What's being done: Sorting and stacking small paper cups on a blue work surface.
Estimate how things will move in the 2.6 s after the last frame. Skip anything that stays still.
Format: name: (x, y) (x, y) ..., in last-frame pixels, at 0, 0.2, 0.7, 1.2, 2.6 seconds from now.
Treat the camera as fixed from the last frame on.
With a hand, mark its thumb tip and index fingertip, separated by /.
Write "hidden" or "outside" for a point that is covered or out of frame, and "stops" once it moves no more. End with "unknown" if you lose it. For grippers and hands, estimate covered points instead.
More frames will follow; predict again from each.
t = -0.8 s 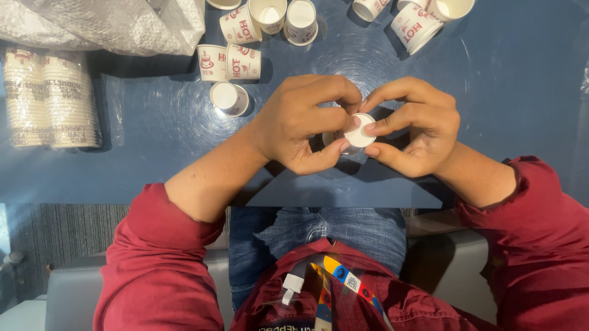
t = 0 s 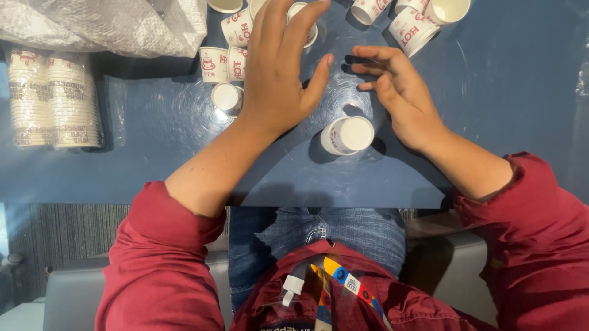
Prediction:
white paper cup with red print: (303, 25) (303, 25) (345, 59) (368, 74) (363, 130)
left hand: (328, 57)/(317, 15) (318, 62)/(322, 12) (336, 68)/(347, 32) (354, 90)/(345, 61) (345, 119)/(359, 115)
right hand: (382, 80)/(362, 52) (379, 83)/(362, 52) (377, 87)/(369, 59) (392, 104)/(392, 68) (370, 143)/(381, 124)

